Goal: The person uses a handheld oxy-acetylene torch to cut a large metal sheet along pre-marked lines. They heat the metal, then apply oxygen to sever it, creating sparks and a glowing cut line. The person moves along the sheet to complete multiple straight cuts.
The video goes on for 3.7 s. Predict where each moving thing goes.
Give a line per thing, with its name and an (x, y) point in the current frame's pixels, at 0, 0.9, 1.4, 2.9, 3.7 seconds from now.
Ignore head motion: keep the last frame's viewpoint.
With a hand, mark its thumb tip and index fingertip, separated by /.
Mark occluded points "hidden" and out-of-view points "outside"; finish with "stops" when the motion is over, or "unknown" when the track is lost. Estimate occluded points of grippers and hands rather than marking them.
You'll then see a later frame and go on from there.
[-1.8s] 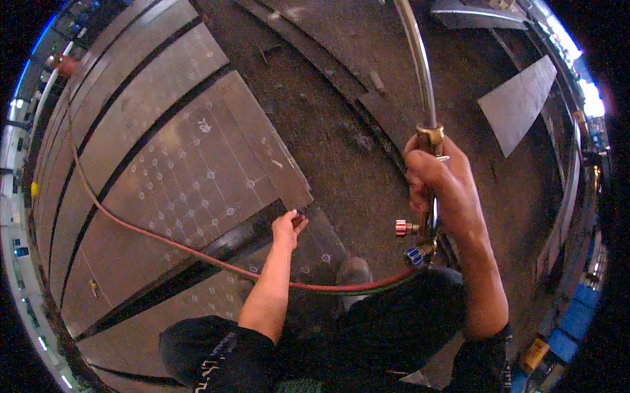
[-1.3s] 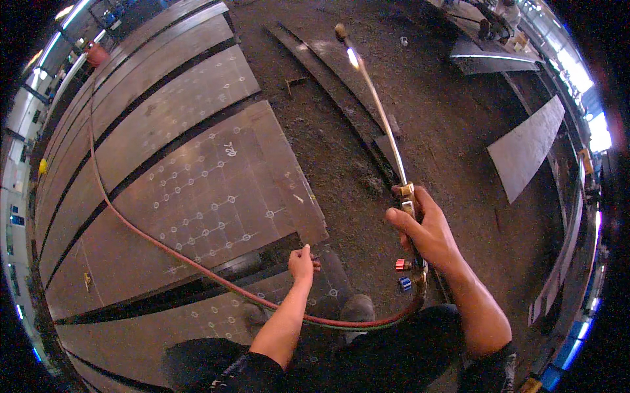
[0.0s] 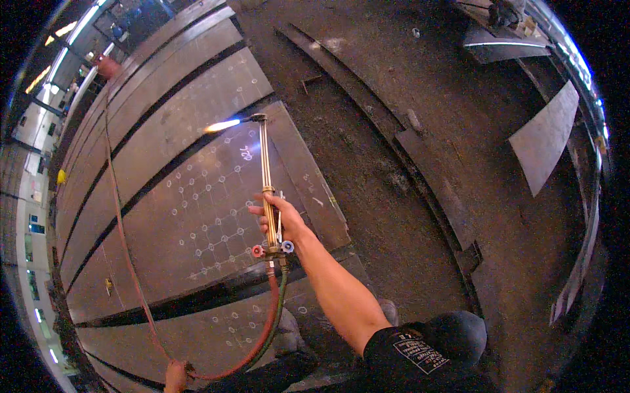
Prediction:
brass oxy-acetylene cutting torch: (268, 191) (274, 197) (272, 200) (258, 277) (252, 284)
red and green twin gas hose: (177, 366) (204, 359) (203, 364) (165, 371) (156, 369)
left hand: (193, 376)/(189, 367) (216, 361)/(215, 359) (219, 369)/(215, 365) (178, 379)/(174, 372) (167, 375)/(166, 371)
right hand: (269, 195)/(257, 196) (276, 204)/(263, 205) (274, 206)/(260, 208) (257, 288)/(245, 280) (251, 294)/(238, 286)

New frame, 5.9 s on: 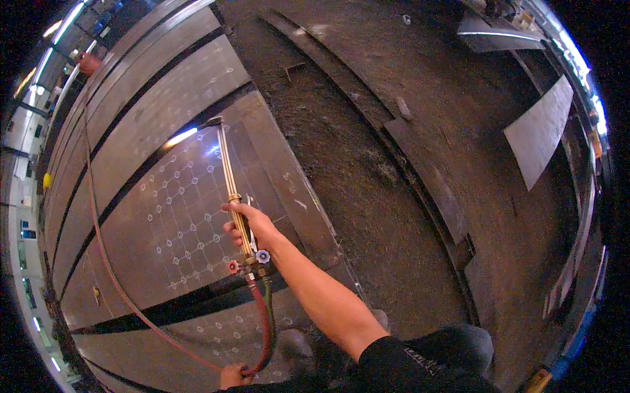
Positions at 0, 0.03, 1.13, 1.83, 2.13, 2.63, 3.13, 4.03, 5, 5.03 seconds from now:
brass oxy-acetylene cutting torch: (234, 196) (235, 196) (296, 56) (287, 134) (285, 135) (285, 133) (289, 134) (298, 135) (299, 141) (299, 141)
red and green twin gas hose: (232, 371) (232, 370) (180, 325) (209, 334) (209, 339) (208, 337) (209, 337) (184, 297) (187, 281) (188, 282)
left hand: (251, 377)/(245, 372) (249, 376)/(243, 371) (205, 342)/(197, 331) (233, 350)/(223, 338) (229, 353)/(221, 341) (230, 352)/(221, 339) (230, 352)/(223, 340) (286, 142)/(288, 139) (298, 135)/(298, 144) (297, 135)/(299, 145)
right hand: (233, 203)/(222, 208) (235, 202)/(223, 207) (288, 47)/(300, 80) (286, 133)/(289, 150) stops

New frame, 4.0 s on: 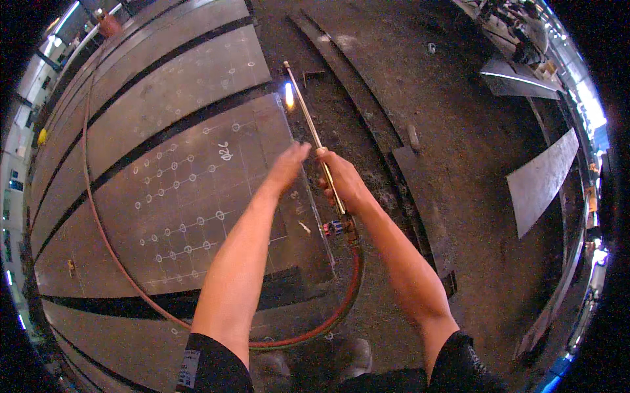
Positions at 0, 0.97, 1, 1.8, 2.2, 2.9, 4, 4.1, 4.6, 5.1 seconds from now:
brass oxy-acetylene cutting torch: (321, 150) (320, 156) (319, 156) (319, 157) (326, 158) (321, 158) (336, 152) (336, 152) (331, 156) (325, 154)
red and green twin gas hose: (177, 321) (184, 308) (184, 309) (185, 313) (185, 315) stops
flat steel guide strip: (294, 199) (294, 199) (294, 199) (294, 199) (294, 199) (294, 199) (295, 196) (295, 196) (287, 179) (293, 185)
left hand: (303, 154)/(302, 147) (320, 149)/(314, 157) (319, 149)/(315, 158) (302, 161)/(286, 168) (296, 274)/(289, 279) (296, 283)/(294, 283) (310, 278)/(311, 281) (309, 278)/(311, 280) (299, 263)/(301, 265) (309, 267)/(309, 270)
right hand: (323, 151)/(319, 167) (323, 157)/(317, 173) (323, 158)/(318, 174) (323, 160)/(318, 173) (330, 158)/(322, 172) (324, 158)/(318, 171) (339, 154)/(331, 166) (339, 154)/(330, 166) (334, 156)/(327, 169) (326, 153)/(324, 169)

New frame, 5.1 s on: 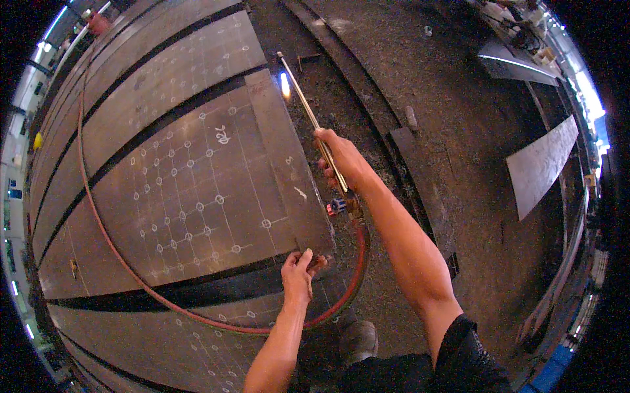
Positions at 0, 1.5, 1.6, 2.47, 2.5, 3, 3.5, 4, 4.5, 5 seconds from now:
brass oxy-acetylene cutting torch: (319, 133) (310, 125) (309, 124) (312, 124) (312, 124) (325, 140) (324, 141) (316, 123) (307, 120) (307, 121)
red and green twin gas hose: (185, 313) (186, 308) (185, 308) (183, 309) (182, 309) (185, 299) (184, 297) (187, 304) (188, 311) (188, 310)
right hand: (320, 132)/(318, 148) (310, 123)/(313, 142) (310, 124)/(312, 141) (319, 122)/(311, 137) (321, 123)/(312, 136) (330, 148)/(339, 137) (330, 148)/(339, 135) (312, 128)/(320, 138) (308, 117)/(306, 141) (309, 118)/(310, 144)

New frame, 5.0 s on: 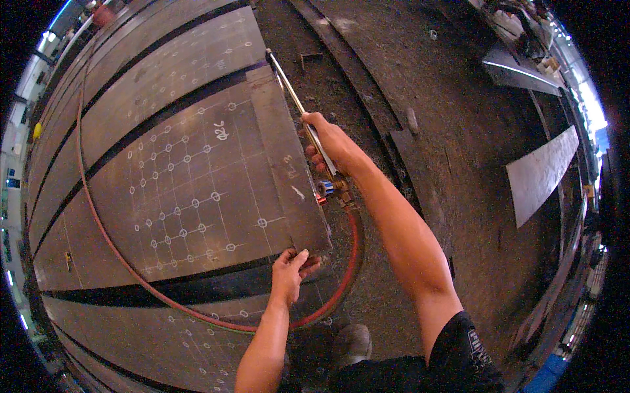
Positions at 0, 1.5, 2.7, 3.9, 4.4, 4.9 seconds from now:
brass oxy-acetylene cutting torch: (306, 118) (304, 114) (307, 122) (313, 127) (311, 127) (319, 129)
right hand: (308, 115)/(308, 141) (305, 115)/(305, 136) (307, 119)/(305, 137) (313, 123)/(311, 143) stops

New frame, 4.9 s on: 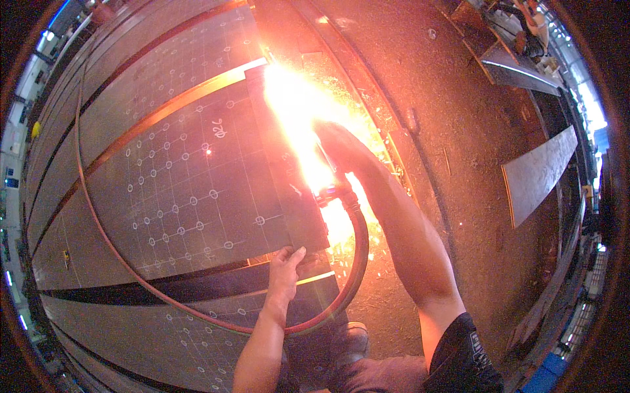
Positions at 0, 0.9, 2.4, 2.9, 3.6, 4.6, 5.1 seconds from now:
brass oxy-acetylene cutting torch: (314, 128) (304, 124) (307, 135) (300, 127) (313, 127) (365, 153) (390, 172)
red and green twin gas hose: (180, 309) (178, 310) (179, 305) (177, 306) (175, 307) (173, 298) (177, 318)
flat steel guide strip: (283, 161) (277, 162) (281, 163) (279, 162) (280, 160) (277, 163) (281, 174)
right hand: (311, 126)/(312, 135) (301, 121)/(301, 136) (302, 126)/(303, 147) (295, 127)/(304, 149) (321, 122)/(315, 145) (365, 152)/(355, 167) (393, 174)/(379, 189)

